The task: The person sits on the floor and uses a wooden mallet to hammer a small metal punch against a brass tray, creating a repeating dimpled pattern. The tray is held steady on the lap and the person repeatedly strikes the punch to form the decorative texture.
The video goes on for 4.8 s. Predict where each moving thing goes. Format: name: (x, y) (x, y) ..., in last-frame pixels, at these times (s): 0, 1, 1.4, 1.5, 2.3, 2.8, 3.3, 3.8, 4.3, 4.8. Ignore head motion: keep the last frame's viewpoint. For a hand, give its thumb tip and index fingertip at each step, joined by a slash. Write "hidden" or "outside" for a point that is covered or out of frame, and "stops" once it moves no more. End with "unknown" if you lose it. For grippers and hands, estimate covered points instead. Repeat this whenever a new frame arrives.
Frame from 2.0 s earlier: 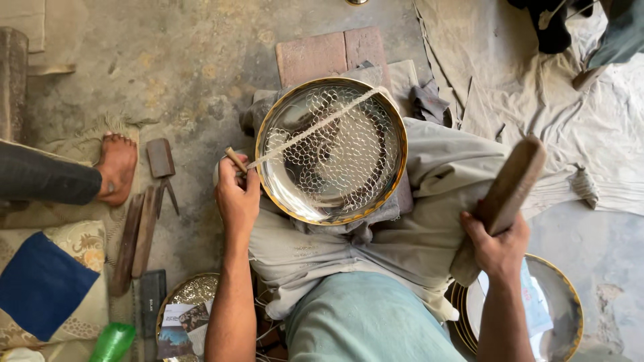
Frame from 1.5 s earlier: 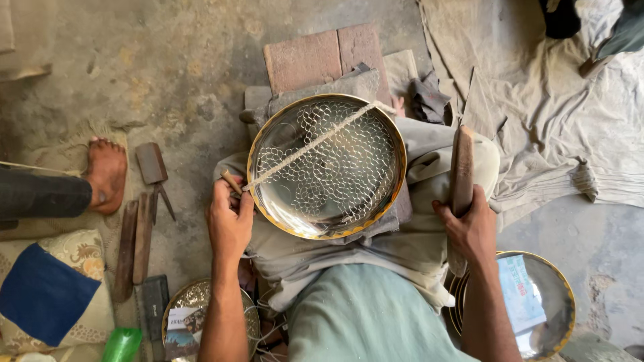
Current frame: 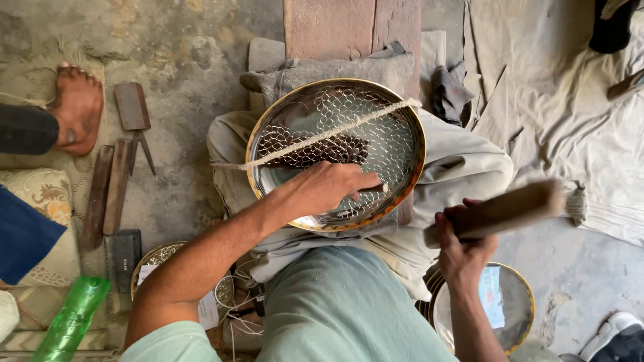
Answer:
long wooden mallet: (493, 214) (412, 182) (406, 153) (374, 146) (433, 200) (431, 216) (415, 173) (388, 166) (385, 170) (343, 185)
small metal punch: (375, 188) (327, 187) (309, 186) (308, 189) (358, 184) (371, 192) (329, 183) (320, 191) (293, 198) (307, 216)
left hand: (347, 185)/(379, 180) (317, 190)/(309, 178) (327, 187)/(319, 188) (326, 189)/(318, 190) (349, 191)/(360, 180) (346, 188)/(373, 183) (338, 188)/(331, 181) (331, 193)/(321, 191) (312, 194)/(301, 192) (321, 196)/(309, 198)
right hand: (438, 219)/(461, 202) (419, 171)/(408, 154) (430, 149)/(421, 126) (400, 166)/(395, 128) (443, 210)/(442, 187) (431, 226)/(442, 205) (422, 176)/(415, 149) (402, 164)/(393, 145) (418, 181)/(408, 152) (365, 176)/(346, 151)

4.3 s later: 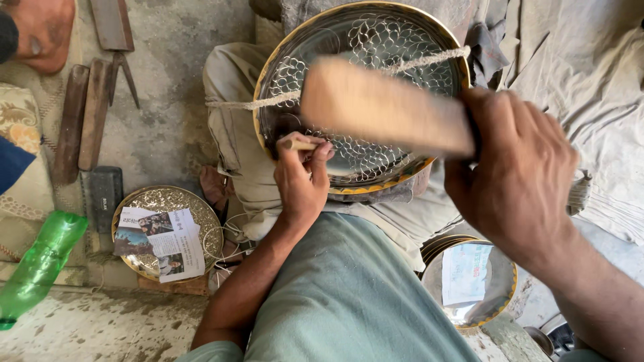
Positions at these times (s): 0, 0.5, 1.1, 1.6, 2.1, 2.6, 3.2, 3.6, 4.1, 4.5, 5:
round gold-rimmed dimpled brass tray: (360, 98) (360, 98) (360, 98) (360, 98) (360, 98) (360, 98) (360, 98) (360, 98) (356, 106) stops
long wooden mallet: (428, 119) (377, 130) (479, 154) (500, 152) (443, 126) (410, 134) (427, 153) (484, 160) (402, 220) stops
small metal punch: (301, 145) (312, 169) (328, 128) (371, 128) (347, 130) (321, 138) (289, 149) (267, 156) (236, 103) (227, 108) (237, 135)
off-white rope strap: (392, 68) (392, 68) (392, 68) (392, 68) (392, 68) (392, 68) (392, 68) (392, 68) (352, 81) stops
left hand: (323, 143)/(311, 140) (330, 148)/(318, 148) (343, 135)/(337, 127) (355, 137)/(377, 118) (344, 138)/(351, 125) (323, 163)/(320, 170) (331, 161)/(321, 159) (293, 149)/(278, 143) (252, 114)/(241, 95) (244, 119)/(238, 103) (263, 149)/(257, 131)
right hand: (461, 138)/(460, 100) (403, 122)/(388, 87) (485, 155)/(475, 127) (491, 177)/(513, 149) (465, 141)/(462, 95) (398, 136)/(379, 103) (369, 143)/(362, 111) (466, 172)/(493, 136) (427, 170)/(437, 158) (442, 116)/(491, 92) (448, 165)/(468, 153)

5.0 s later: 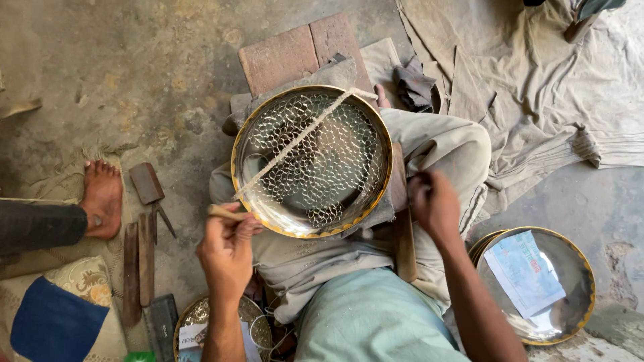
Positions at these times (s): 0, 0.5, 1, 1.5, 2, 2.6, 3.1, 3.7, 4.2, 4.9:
long wooden mallet: (404, 231) (427, 221) (464, 205) (430, 183) (410, 174) (445, 210) (442, 227) (407, 173) (437, 189) (419, 155)
small metal punch: (227, 214) (368, 172) (377, 187) (349, 174) (357, 177) (367, 182) (374, 201) (324, 181) (340, 188) (330, 183)
left hand: (250, 217)/(242, 206) (367, 190)/(372, 165) (350, 185)/(376, 180) (351, 185)/(359, 169) (333, 184)/(327, 172) (361, 194)/(367, 176) (349, 199)/(375, 197) (336, 191)/(329, 185) (349, 195)/(348, 175) (339, 192)/(332, 179)
right hand: (411, 170)/(420, 154) (417, 231)/(435, 197) (435, 234)/(453, 209) (432, 199)/(434, 164) (420, 189)/(409, 152) (448, 226)/(454, 188) (433, 251)/(443, 217) (422, 189)/(403, 148) (436, 196)/(430, 157) (428, 181)/(427, 143)

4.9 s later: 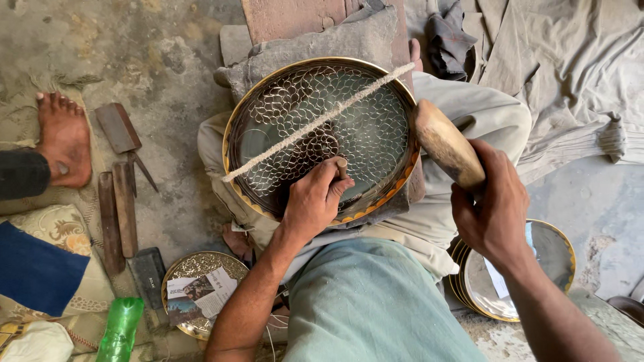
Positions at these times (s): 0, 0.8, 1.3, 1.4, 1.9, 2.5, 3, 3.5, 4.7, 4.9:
long wooden mallet: (458, 156) (412, 145) (475, 169) (451, 165) (454, 190) (439, 168) (436, 162) (448, 243) (448, 183) (453, 172)
small metal punch: (342, 168) (332, 175) (347, 184) (367, 179) (368, 178) (326, 192) (342, 174) (386, 211) (326, 195) (341, 178)
left hand: (351, 180)/(344, 164) (345, 183)/(337, 175) (355, 185)/(352, 175) (360, 186)/(368, 175) (353, 188)/(371, 176) (346, 186)/(334, 175) (354, 189)/(346, 174) (357, 204)/(388, 205) (342, 190)/(330, 180) (349, 190)/(340, 176)
right hand: (459, 186)/(470, 143) (440, 158)/(415, 122) (459, 167)/(443, 132) (471, 188)/(459, 150) (457, 202)/(457, 167) (436, 168)/(421, 133) (459, 179)/(442, 148) (444, 258)/(465, 229) (438, 184)/(414, 153) (464, 182)/(451, 144)

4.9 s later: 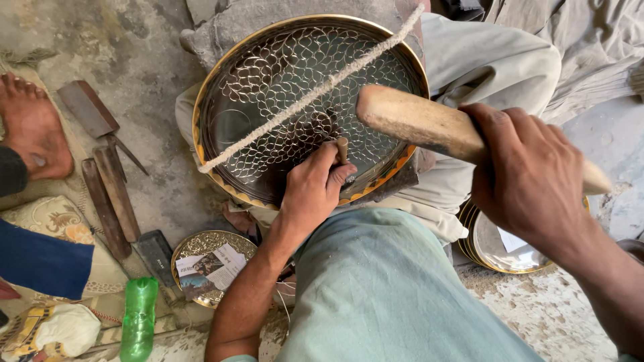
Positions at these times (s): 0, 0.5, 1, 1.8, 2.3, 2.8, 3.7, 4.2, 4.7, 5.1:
long wooden mallet: (475, 139) (495, 153) (474, 171) (476, 134) (436, 148) (426, 136) (470, 148) (494, 157) (439, 139) (405, 133)
small metal punch: (343, 152) (350, 155) (381, 165) (335, 156) (323, 165) (321, 173) (379, 161) (338, 157) (333, 166) (325, 163)
left hand: (353, 165)/(342, 149) (355, 167)/(351, 148) (361, 175)/(377, 159) (347, 170)/(336, 153) (337, 168)/(323, 161) (339, 168)/(324, 166) (361, 168)/(375, 157) (351, 167)/(345, 156) (347, 172)/(334, 166) (345, 172)/(331, 173)
right hand: (487, 150)/(474, 106) (481, 157)/(469, 118) (464, 209)/(483, 168) (477, 164)/(495, 126) (420, 135)/(401, 104) (437, 124)/(403, 94) (487, 191)/(483, 151) (489, 186)/(504, 149) (433, 131)/(412, 106) (413, 139)/(396, 95)

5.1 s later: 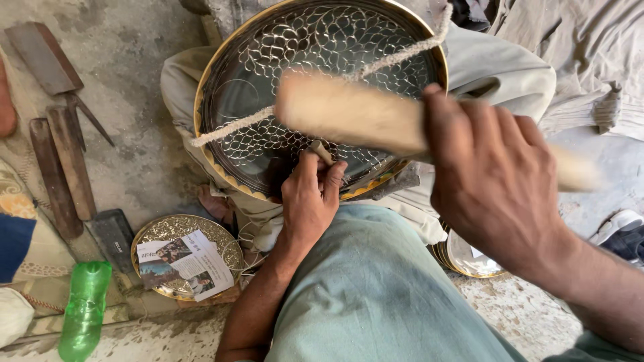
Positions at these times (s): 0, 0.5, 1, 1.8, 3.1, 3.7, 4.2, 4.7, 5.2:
round gold-rimmed dimpled brass tray: (320, 99) (320, 99) (383, 116) (363, 117) (354, 92) stops
long wooden mallet: (433, 131) (481, 167) (451, 294) (451, 294) (422, 196) (562, 134) (491, 113) (489, 101) (506, 106)
small metal punch: (323, 154) (181, 194) (277, 248) (215, 157) (248, 190) (332, 147) (347, 155) (357, 136) (378, 129)
off-white rope strap: (352, 76) (352, 76) (360, 172) (355, 53) (337, 68) stops
left hand: (344, 165)/(328, 165) (208, 185)/(200, 178) (272, 192)/(275, 171) (222, 105)/(231, 140) (273, 186)/(260, 184) (361, 146)/(342, 143) (368, 145)/(355, 138) (378, 146)/(364, 142) (390, 145)/(380, 125)
right hand: (431, 138)/(422, 90) (455, 170)/(479, 155) (493, 74)/(491, 41) (517, 17)/outside (408, 184)/(447, 135) (500, 170)/(535, 147) (482, 95)/(480, 78) (512, 121)/(524, 69) (534, 127)/(531, 91)

